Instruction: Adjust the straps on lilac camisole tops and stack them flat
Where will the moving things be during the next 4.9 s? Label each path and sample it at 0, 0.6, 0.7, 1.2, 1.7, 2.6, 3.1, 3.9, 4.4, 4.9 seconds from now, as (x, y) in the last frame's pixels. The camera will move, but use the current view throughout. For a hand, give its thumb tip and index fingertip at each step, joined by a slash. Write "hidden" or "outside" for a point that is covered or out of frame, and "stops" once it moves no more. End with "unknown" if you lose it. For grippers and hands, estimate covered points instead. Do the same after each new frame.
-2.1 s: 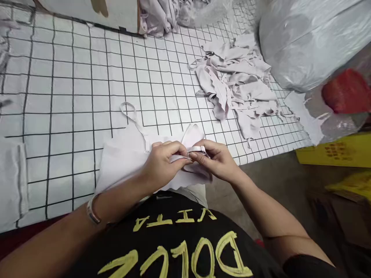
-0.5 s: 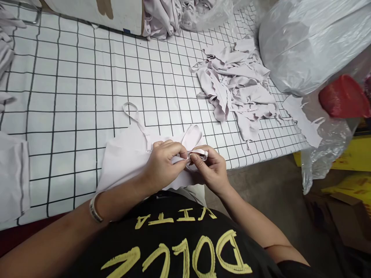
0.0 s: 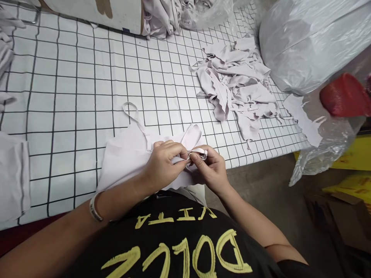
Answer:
left hand: (186, 158)/(185, 162) (188, 160)/(185, 164) (187, 160)/(186, 163) (188, 160)/(186, 163) (183, 159)/(186, 165) (192, 163)/(192, 164) (189, 160)/(190, 162) (189, 161)/(185, 162) stops

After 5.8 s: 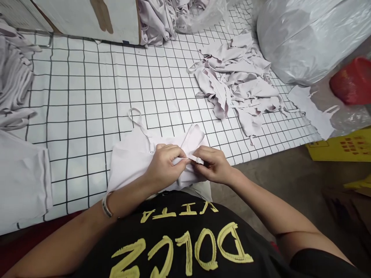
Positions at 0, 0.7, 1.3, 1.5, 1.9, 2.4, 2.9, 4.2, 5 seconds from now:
lilac camisole top: (154, 161) (169, 161) (182, 174) (183, 176) (177, 181) (166, 178) (166, 185) (160, 177) (159, 187)
left hand: (188, 160)/(186, 164) (187, 161)/(183, 162) (199, 147)/(193, 147) (197, 145)/(187, 147) (187, 142)/(181, 132) (159, 126)/(148, 133) (198, 127)/(188, 127) (163, 119)/(157, 121) (174, 131)/(168, 134)
right hand: (195, 163)/(191, 163) (204, 151)/(200, 148) (199, 148)/(199, 142) (222, 140)/(227, 117) (207, 140)/(201, 139) (209, 130)/(204, 126) (211, 113)/(198, 107) (185, 139)/(183, 122) (181, 140)/(174, 130)

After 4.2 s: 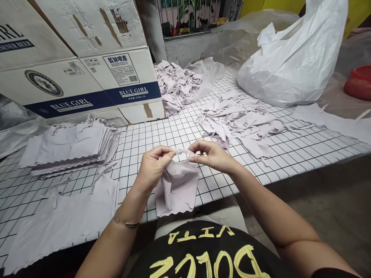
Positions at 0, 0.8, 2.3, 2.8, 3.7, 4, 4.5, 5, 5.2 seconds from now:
left hand: (176, 153)/(174, 154) (181, 158)/(180, 160) (178, 156)/(179, 160) (178, 155)/(179, 160) (182, 166)/(181, 169) (177, 159)/(179, 168) (179, 157)/(176, 169) (178, 159)/(178, 170) (180, 161)/(178, 171)
right hand: (188, 161)/(188, 153) (183, 160)/(182, 158) (188, 147)/(190, 153) (180, 159)/(187, 166) (183, 164)/(188, 167) (183, 163)/(188, 168) (180, 166)/(187, 173) (181, 167)/(189, 174) (182, 169)/(190, 174)

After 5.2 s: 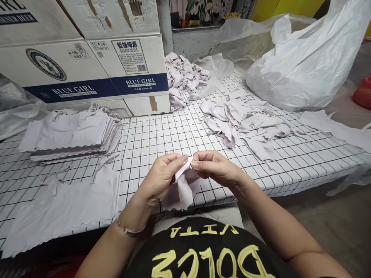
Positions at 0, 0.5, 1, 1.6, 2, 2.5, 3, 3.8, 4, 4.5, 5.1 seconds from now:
lilac camisole top: (183, 186) (183, 186) (185, 186) (186, 187) (186, 187) (186, 187) (185, 186) (187, 182) (185, 180) (183, 179) (180, 121)
left hand: (191, 157)/(186, 167) (191, 160)/(188, 169) (191, 161)/(189, 167) (192, 164)/(191, 167) (191, 163)/(191, 167) (189, 162)/(190, 166) (185, 160)/(188, 165) (197, 171)/(194, 177) (176, 158)/(174, 158) (172, 177)/(174, 174) (145, 116)/(142, 114)
right hand: (193, 165)/(199, 171) (193, 165)/(197, 170) (194, 163)/(198, 168) (192, 163)/(198, 170) (193, 161)/(199, 168) (192, 164)/(197, 171) (194, 162)/(195, 161) (196, 143)/(211, 144) (206, 133)/(213, 136) (195, 167)/(194, 166) (222, 111)/(219, 108)

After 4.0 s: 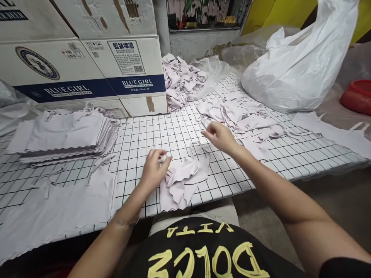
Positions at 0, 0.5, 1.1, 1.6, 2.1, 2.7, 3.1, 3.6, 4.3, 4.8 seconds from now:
lilac camisole top: (182, 181) (180, 179) (177, 122) (184, 177) (184, 180) (184, 176) (183, 176) (182, 175) (185, 182) (183, 183)
left hand: (172, 159)/(170, 158) (169, 178)/(171, 174) (141, 116)/(138, 115) (149, 199)/(150, 201) (210, 215)/(222, 197) (209, 212)/(221, 192) (209, 212)/(221, 193) (208, 212)/(221, 194) (151, 186)/(146, 192) (164, 184)/(158, 174)
right hand: (203, 133)/(209, 136) (192, 167)/(191, 167) (218, 111)/(215, 109) (225, 174)/(220, 174) (201, 157)/(198, 157) (199, 142)/(206, 144) (192, 131)/(197, 132) (191, 142)/(193, 139) (213, 164)/(219, 164) (182, 199)/(188, 179)

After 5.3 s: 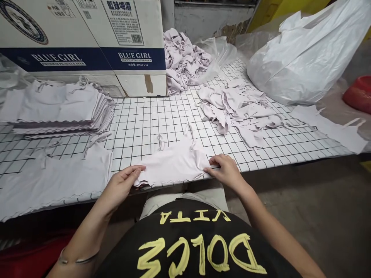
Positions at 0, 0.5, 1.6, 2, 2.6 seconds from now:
lilac camisole top: (174, 164) (173, 166) (174, 167) (175, 167) (75, 116)
left hand: (143, 170)/(144, 168) (143, 174)/(142, 172) (145, 179)/(143, 177) (145, 178)/(140, 175) outside
right hand: (206, 166)/(213, 165) (197, 168)/(204, 153) (209, 166)/(210, 167) (210, 166)/(221, 169) unknown

